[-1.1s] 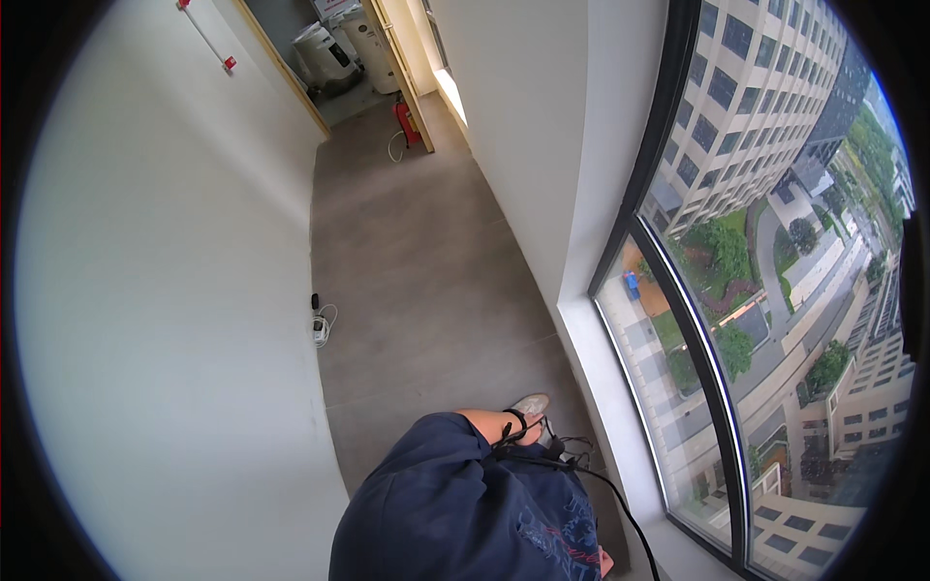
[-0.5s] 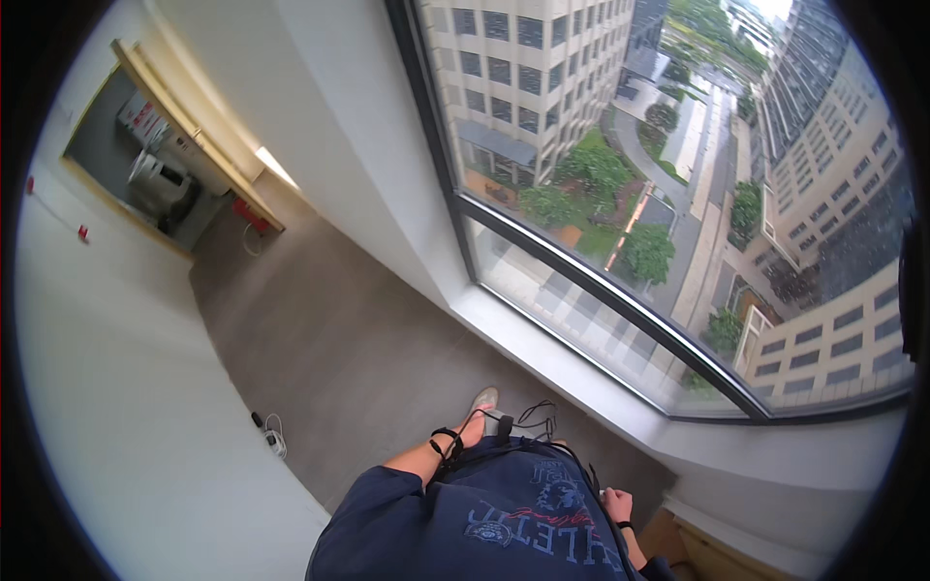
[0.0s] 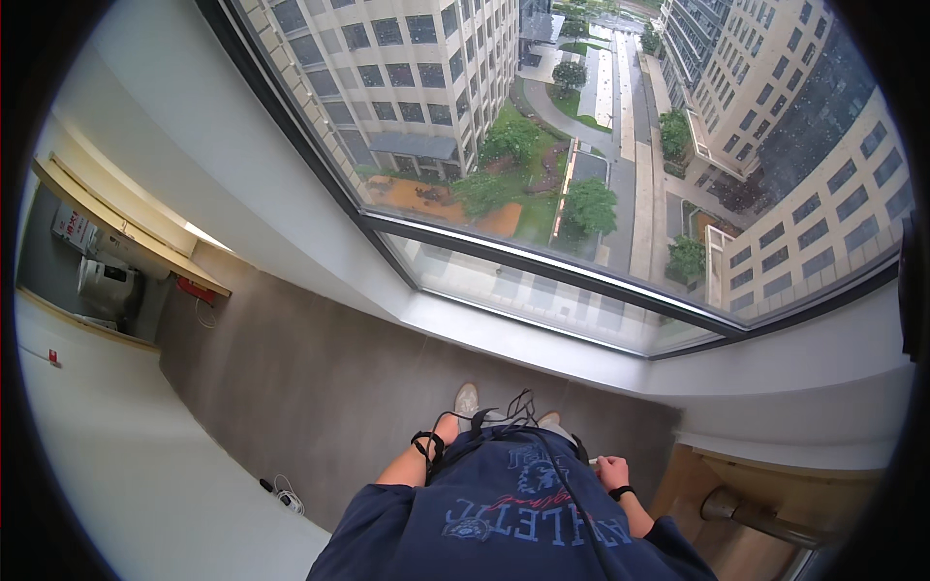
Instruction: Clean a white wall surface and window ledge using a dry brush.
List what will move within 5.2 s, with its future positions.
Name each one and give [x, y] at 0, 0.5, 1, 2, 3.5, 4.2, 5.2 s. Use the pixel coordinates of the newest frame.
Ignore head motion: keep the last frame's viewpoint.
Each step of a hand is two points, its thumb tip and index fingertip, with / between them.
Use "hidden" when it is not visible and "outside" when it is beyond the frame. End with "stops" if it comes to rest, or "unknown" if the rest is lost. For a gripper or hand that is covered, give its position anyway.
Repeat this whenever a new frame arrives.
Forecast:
small wooden-handled brush: [594, 462] [591, 463] [584, 458] [578, 463] [593, 458] [563, 370] [581, 372]
left hand: [458, 420]/[458, 418] [460, 421]/[457, 412] [451, 414]/[454, 410] [458, 444]/[462, 417] [464, 420]/[465, 413] [458, 461]/[460, 439] [479, 527]/[490, 493]
right hand: [600, 453]/[595, 461] [596, 456]/[592, 464] [589, 451]/[586, 456] [587, 455]/[582, 463] [600, 452]/[594, 458] [570, 373]/[573, 378] [589, 375]/[590, 382]

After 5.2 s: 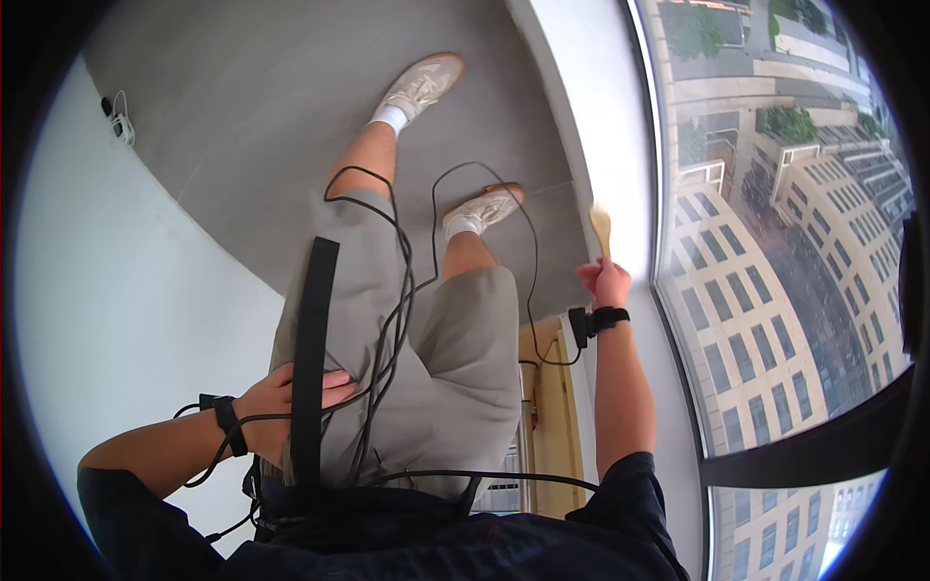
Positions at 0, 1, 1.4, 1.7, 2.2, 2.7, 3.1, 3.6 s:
small wooden-handled brush: [602, 232] [593, 211] [613, 281] [612, 251] [575, 282] [351, 240] [119, 91] hidden
left hand: [304, 452]/[342, 401] [359, 458]/[363, 417] [407, 456]/[412, 428] [422, 446]/[427, 413] [357, 390]/[327, 363] [283, 367]/[291, 355] [136, 358]/[144, 347] [65, 219]/[71, 215]
right hand: [604, 252]/[594, 256] [590, 239]/[581, 243] [609, 284]/[611, 277] [609, 261]/[604, 250] [580, 286]/[578, 273] [317, 213]/[349, 209] [104, 75]/[121, 74] unknown

